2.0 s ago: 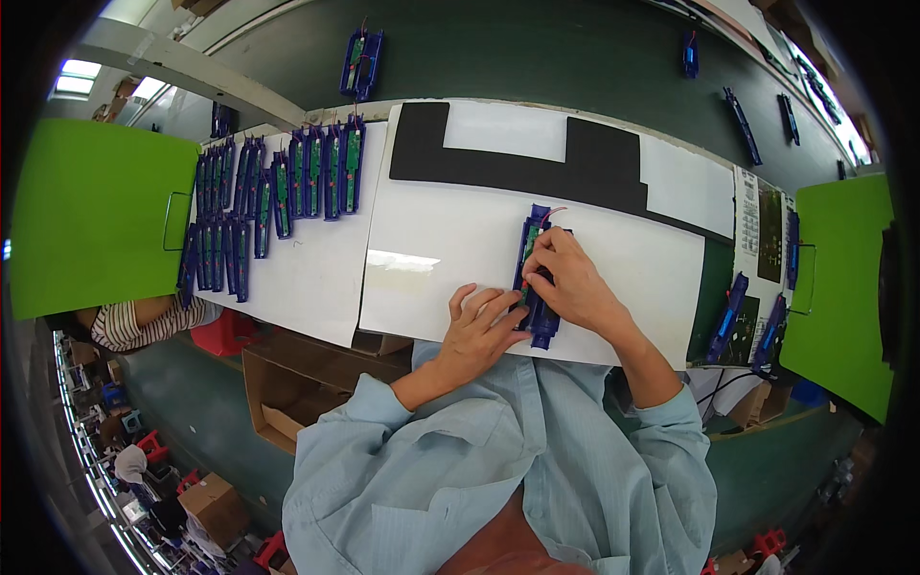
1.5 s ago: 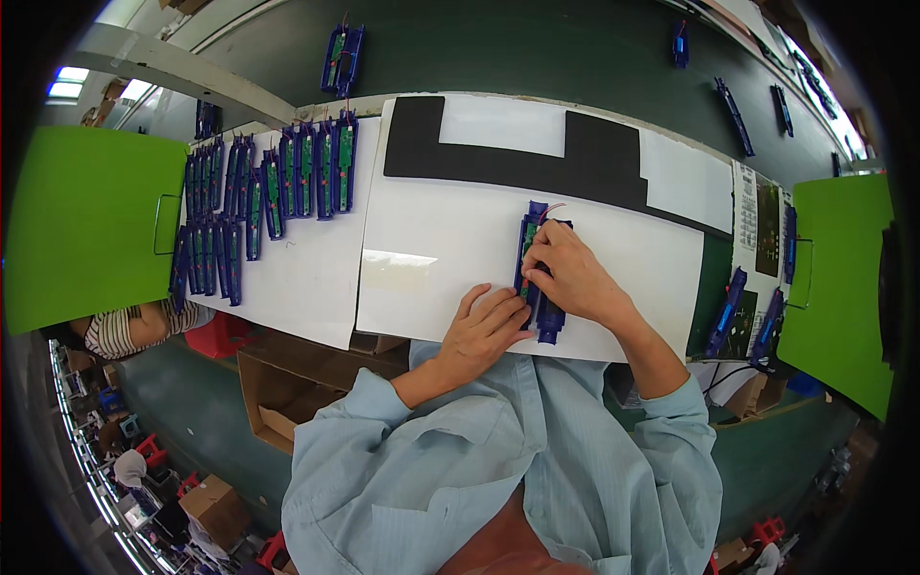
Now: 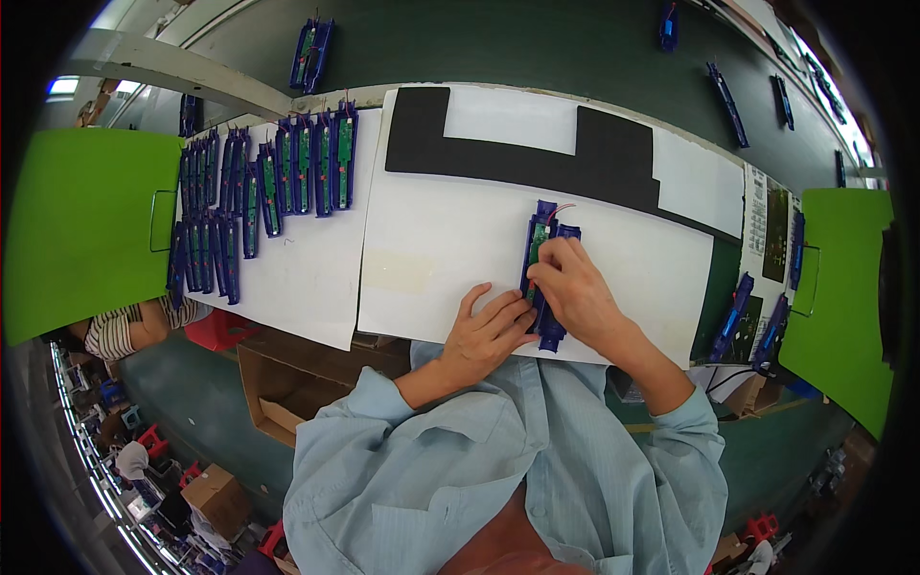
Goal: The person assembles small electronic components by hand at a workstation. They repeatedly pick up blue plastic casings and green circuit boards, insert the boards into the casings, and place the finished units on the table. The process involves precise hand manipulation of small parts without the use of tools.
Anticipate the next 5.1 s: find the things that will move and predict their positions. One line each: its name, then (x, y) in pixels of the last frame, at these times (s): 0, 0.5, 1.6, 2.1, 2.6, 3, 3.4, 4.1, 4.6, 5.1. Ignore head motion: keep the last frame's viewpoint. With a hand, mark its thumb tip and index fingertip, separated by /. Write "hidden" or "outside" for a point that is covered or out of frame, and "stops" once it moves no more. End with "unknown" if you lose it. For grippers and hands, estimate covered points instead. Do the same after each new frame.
blue casing with green circuit board: (535, 259) (536, 256) (563, 130) (497, 21) stops
blue casing with battery: (556, 295) (559, 293) (599, 176) (528, 30) stops
blue casing with green circuit board: (729, 106) (729, 106) (729, 106) (729, 106) (709, 67) (528, 255) (531, 267) (522, 252) stops
blue casing with battery: (668, 27) (668, 27) (668, 27) (624, 5) (686, 63) (563, 224) (555, 290) stops
small black foam pad: hidden hidden hidden hidden hidden hidden hidden hidden (657, 198) (564, 296)
left hand: (533, 340)/(530, 315) (533, 340)/(530, 315) (536, 219)/(535, 207) (561, 204)/(569, 176) (557, 195)/(569, 174) (529, 223)/(501, 182) (544, 236)/(553, 194) (633, 204)/(643, 156) (636, 208)/(644, 159) (544, 330)/(554, 317)
right hand: (541, 282)/(539, 277) (543, 282)/(540, 278) (573, 214)/(569, 156) (608, 18)/(635, 5) (682, 92)/(702, 80) (556, 264)/(580, 223) (597, 265)/(604, 252) (653, 185)/(658, 175) (658, 189)/(664, 183) (577, 284)/(578, 276)

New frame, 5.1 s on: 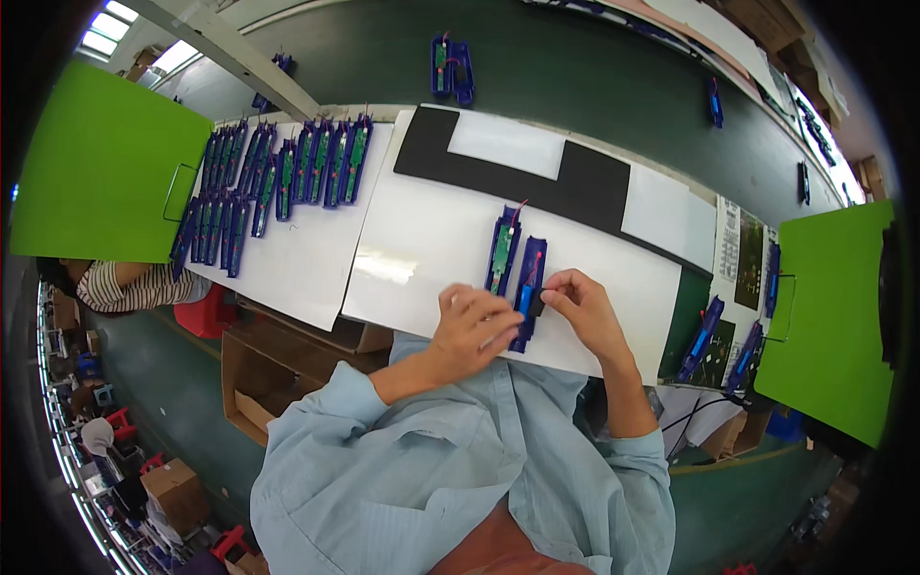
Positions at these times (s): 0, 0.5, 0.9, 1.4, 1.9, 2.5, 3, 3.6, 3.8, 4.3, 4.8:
blue casing with green circuit board: (502, 259) (500, 265) (500, 265) (501, 260) (498, 256) (499, 256) (495, 257) (495, 257) (494, 255) (491, 252) (512, 209)
blue casing with battery: (528, 295) (529, 293) (530, 292) (522, 295) (525, 299) (508, 297) (509, 290) (506, 291) (505, 287) (504, 282) (545, 241)
small black foam pad: (536, 303) (523, 308) (522, 307) (517, 310) hidden hidden hidden hidden hidden hidden (548, 247)
left hand: (514, 329)/(523, 314) (512, 360)/(526, 342) (510, 359)/(524, 343) (510, 269)/(522, 257) (514, 284)/(505, 276) (503, 290)/(498, 277) (495, 290)/(495, 280) (503, 334)/(502, 310) (503, 333)/(503, 310) (501, 333)/(500, 308) (498, 299)/(506, 284)
right hand: (548, 292)/(551, 287) (530, 299)/(535, 293) (531, 292)/(542, 276) (519, 276)/(524, 271) (533, 275)/(534, 274) (514, 271)/(509, 265) (507, 273)/(505, 266) (507, 272)/(508, 268) (506, 276)/(507, 272) (511, 283)/(506, 266) (539, 284)/(540, 237)

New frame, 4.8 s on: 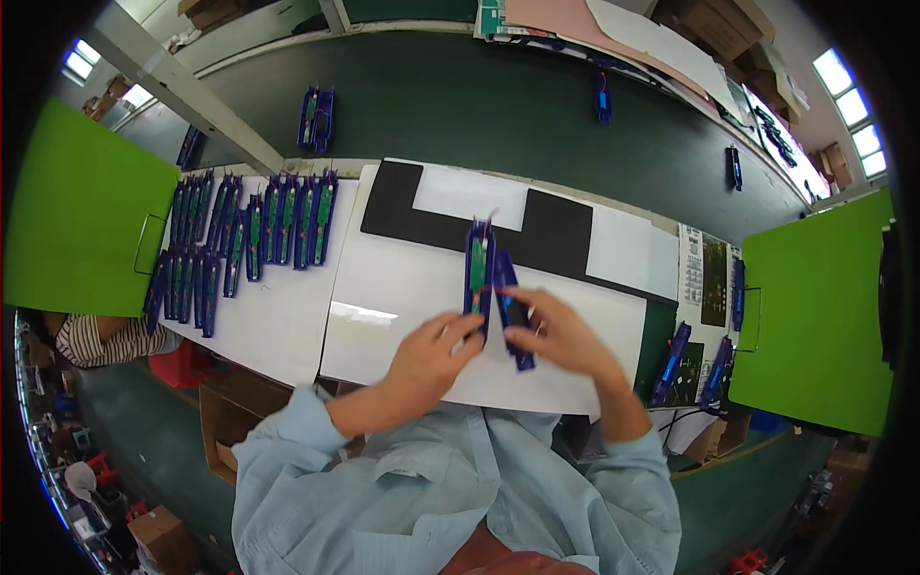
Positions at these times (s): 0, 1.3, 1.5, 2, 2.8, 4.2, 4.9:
blue casing with green circuit board: (479, 279) (470, 119) stops
blue casing with battery: (513, 310) (497, 129) stops
blue casing with green circuit board: (323, 218) (428, 326) (441, 336) (446, 349) (446, 349) (447, 328) (448, 343)
blue casing with battery: (602, 98) (471, 335) (473, 345) (473, 345) (473, 345) (477, 330) (474, 342)
small black foam pad: (516, 315) (498, 131) (498, 131) (498, 131) hidden hidden hidden
small black foam pad: hidden hidden hidden (588, 218) (560, 288) (474, 346) (473, 356)
left hand: (469, 355)/(476, 341) (425, 375)/(419, 367) (451, 395)/(444, 378) (556, 276)/(568, 240) (521, 295)/(524, 279) (474, 403)/(482, 388) (471, 308)/(477, 298)
right hand: (508, 338)/(506, 291) (476, 387)/(476, 366) (494, 367)/(497, 346) (581, 212)/(586, 201) (564, 281)/(564, 276) (480, 327)/(492, 313) (482, 314)/(487, 308)

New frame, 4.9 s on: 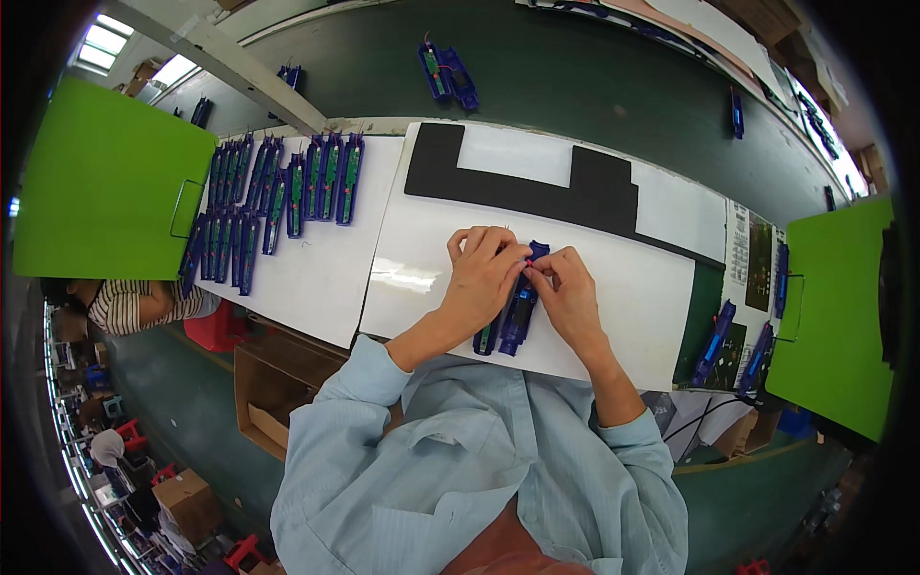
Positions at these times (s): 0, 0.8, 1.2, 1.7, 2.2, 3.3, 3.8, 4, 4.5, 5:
blue casing with green circuit board: (494, 299) (488, 292) (490, 295) (489, 291) (487, 292) (502, 262) (518, 62) stops
blue casing with battery: (522, 299) (510, 303) (506, 306) (501, 318) (496, 316) (529, 293) (539, 79) stops
blue casing with green circuit board: (349, 178) (349, 178) (349, 178) (349, 178) (349, 178) (349, 178) (349, 178) (349, 178) (346, 173) (465, 287)
blue casing with battery: (736, 114) (736, 114) (736, 114) (736, 114) (736, 114) (736, 114) (736, 114) (672, 71) (661, 95) (515, 294)
small black foam pad: (519, 315) hidden hidden hidden hidden (533, 304) (561, 94) hidden hidden hidden
left hand: (519, 266)/(526, 255) (486, 317)/(487, 305) (489, 323)/(490, 315) (499, 364)/(501, 338) (499, 365)/(503, 340) (496, 343)/(503, 331) (555, 160)/(564, 140) (536, 264)/(544, 249) (361, 219)/(352, 208) (480, 350)/(484, 342)
right hand: (530, 273)/(535, 268) (508, 295)/(509, 288) (502, 293)/(503, 286) (500, 311)/(502, 305) (500, 313)/(502, 309) (538, 327)/(539, 274) (618, 112)/(631, 91) (664, 104)/(684, 85) (657, 131)/(663, 119) (511, 354)/(517, 329)

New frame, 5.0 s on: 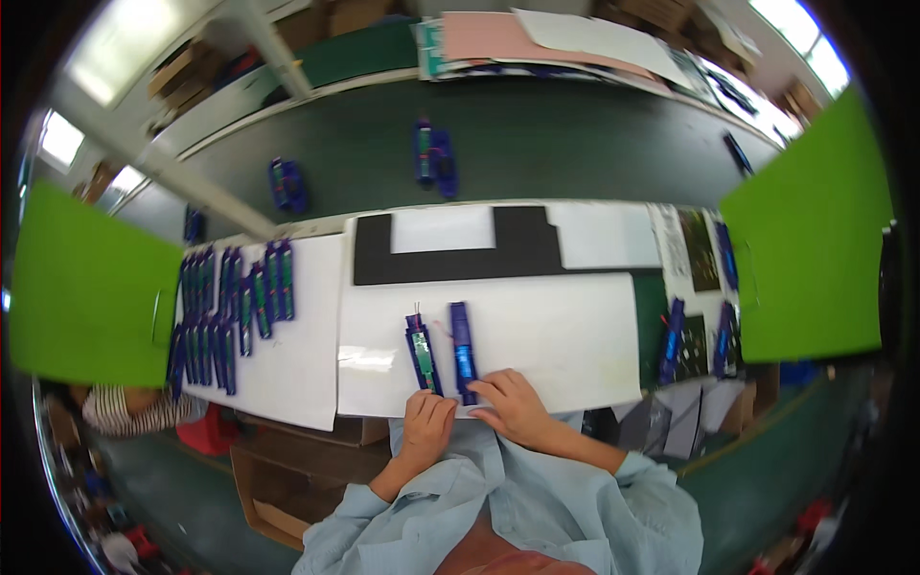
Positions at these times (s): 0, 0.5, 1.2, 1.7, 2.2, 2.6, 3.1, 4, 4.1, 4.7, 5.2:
blue casing with battery: (463, 352) (463, 356) (463, 356) (463, 347) (466, 347) (463, 348) (466, 354) (465, 361) (460, 363) (459, 364) (462, 371)
small black foam pad: hidden hidden (557, 256) (476, 363) (471, 365) (466, 364) (469, 370) hidden hidden hidden hidden
left hand: (449, 409)/(450, 401) (532, 280)/(537, 254) (521, 294)/(524, 270) (475, 418)/(481, 401) (475, 416)/(482, 400) (473, 415)/(481, 399) (427, 345)/(424, 336) (434, 382)/(427, 372) (434, 387)/(428, 376) (443, 396)/(434, 384) (464, 425)/(452, 404)
right hand: (477, 406)/(476, 383) (564, 218)/(563, 203) (556, 256)/(557, 236) (478, 357)/(471, 335) (469, 356)/(463, 333) (463, 351)/(458, 325) (445, 341)/(450, 335) (447, 360)/(446, 354) (442, 365)/(440, 360) (442, 368)/(439, 365) (445, 378)/(444, 376)

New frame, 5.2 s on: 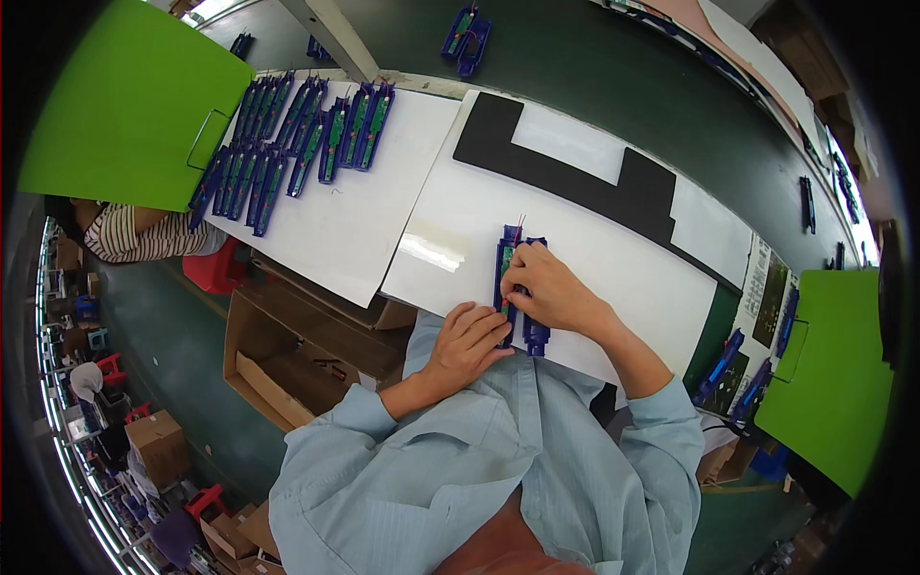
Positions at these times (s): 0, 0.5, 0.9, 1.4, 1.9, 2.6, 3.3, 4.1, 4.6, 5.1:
blue casing with green circuit board: (507, 282) (507, 282) (507, 281) (516, 279) (512, 276) (698, 78) (606, 31) stops
blue casing with battery: (536, 298) (531, 298) (536, 303) (551, 301) (548, 293) (694, 109) (630, 51) stops
blue casing with green circuit board: (374, 126) (374, 126) (374, 126) (374, 126) (374, 126) (374, 126) (374, 126) (518, 267) (529, 273) (528, 262)
blue casing with battery: (720, 368) (720, 368) (720, 368) (720, 368) (720, 368) (720, 368) (708, 356) (562, 282) stops
left hand: (508, 354)/(509, 328) (507, 355)/(508, 329) (506, 353)/(508, 325) (498, 350)/(505, 324) (500, 351)/(508, 324) (602, 116)/(609, 97) (443, 213)/(441, 194) (506, 318)/(498, 312) (529, 271)/(532, 254) (533, 285)/(531, 276)
right hand: (513, 297)/(513, 295) (512, 305)/(513, 304) (517, 309)/(511, 287) (522, 334)/(540, 285) (521, 333)/(536, 290) (611, 118)/(632, 97) (704, 344)/(709, 342) (560, 281)/(583, 249) (542, 269)/(545, 263) (542, 278)/(544, 273)

